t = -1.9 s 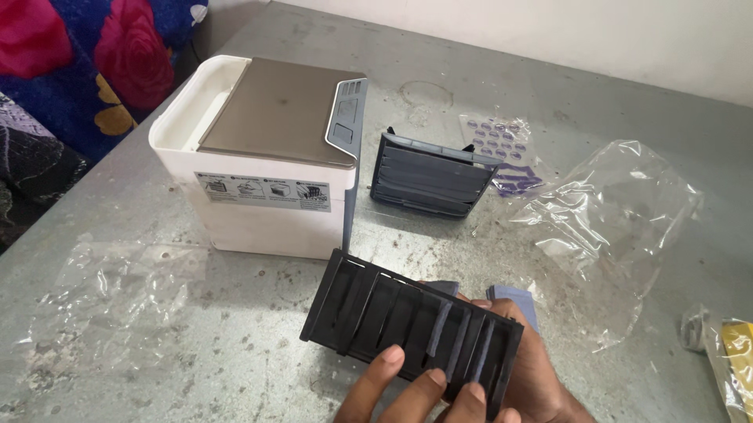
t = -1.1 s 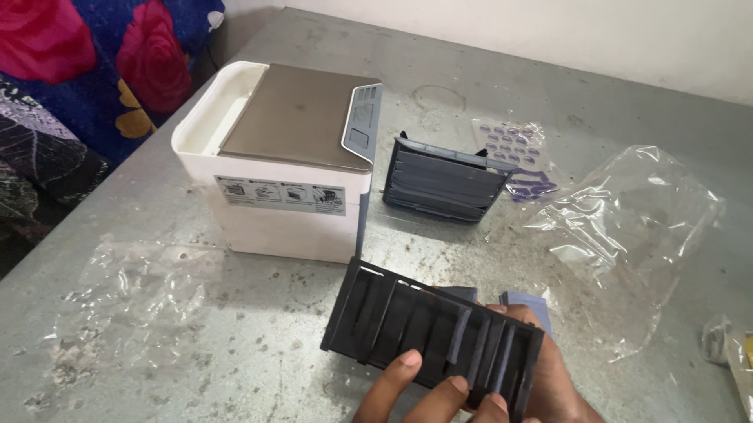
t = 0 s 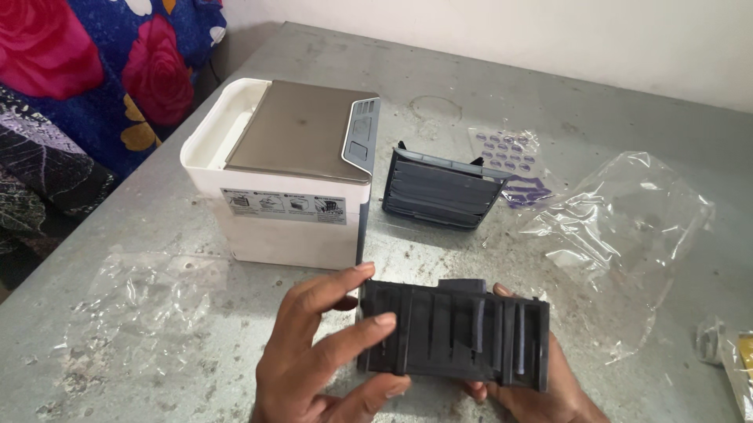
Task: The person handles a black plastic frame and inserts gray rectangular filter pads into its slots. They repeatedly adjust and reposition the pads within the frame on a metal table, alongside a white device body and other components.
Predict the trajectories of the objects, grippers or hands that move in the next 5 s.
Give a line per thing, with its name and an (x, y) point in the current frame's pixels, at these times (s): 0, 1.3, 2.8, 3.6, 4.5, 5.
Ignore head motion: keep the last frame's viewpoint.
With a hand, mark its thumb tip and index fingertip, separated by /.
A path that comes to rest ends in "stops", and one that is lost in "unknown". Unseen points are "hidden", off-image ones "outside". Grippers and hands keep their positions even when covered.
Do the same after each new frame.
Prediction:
black slotted plastic filter frame: (453, 335) (440, 304) stops
left hand: (404, 384)/(389, 317) (425, 362)/(401, 329) (427, 365)/(405, 338) (421, 354)/(399, 325) stops
right hand: (509, 289)/(463, 328) (473, 315)/(485, 315) (476, 325)/(484, 324) (472, 325)/(482, 317) (478, 333)/(484, 322) (478, 326)/(499, 305)

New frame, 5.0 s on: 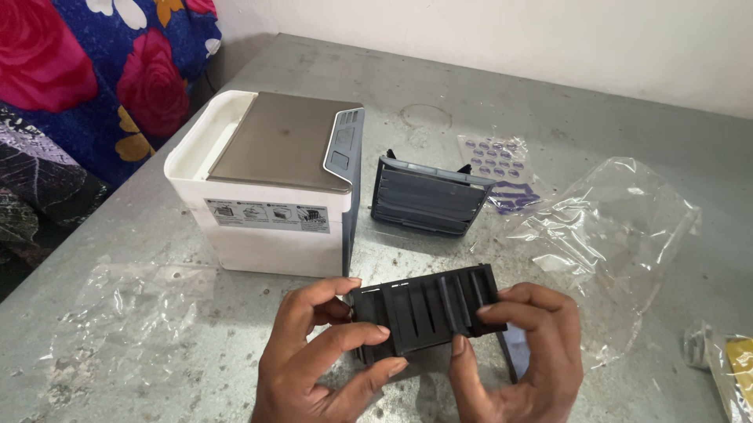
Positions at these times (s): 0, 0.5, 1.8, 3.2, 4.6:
black slotted plastic filter frame: (426, 311) (430, 308) (419, 315) (403, 317) (393, 335)
left hand: (404, 368)/(382, 337) (397, 354)/(376, 320) (348, 324)/(369, 292) (351, 304)/(353, 306) (351, 308)/(350, 315)
right hand: (463, 339)/(484, 317) (465, 338)/(507, 291) (438, 353)/(485, 287) (494, 319)/(472, 306) (471, 345)/(452, 333)

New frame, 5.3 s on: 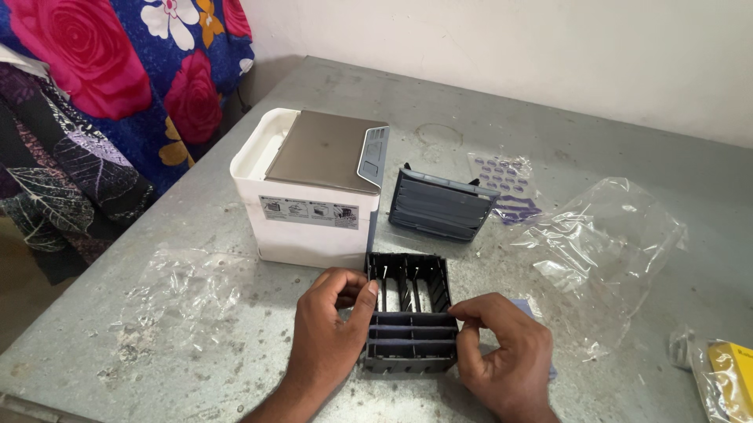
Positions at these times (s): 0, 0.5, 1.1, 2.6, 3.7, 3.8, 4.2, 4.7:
black slotted plastic filter frame: (409, 311) (414, 317) (409, 336) (410, 340) (412, 336) (412, 336) (411, 331) (411, 326)
left hand: (374, 288)/(373, 295) (379, 296)/(378, 284) (395, 373)/(385, 326) (396, 379)/(395, 336) (397, 376)/(395, 333) stops
right hand: (476, 323)/(461, 314) (437, 347)/(459, 286) (401, 393)/(431, 344) (400, 393)/(426, 343) (400, 390)/(427, 339) (400, 389)/(426, 337) (401, 387)/(427, 333) (420, 386)/(430, 329)

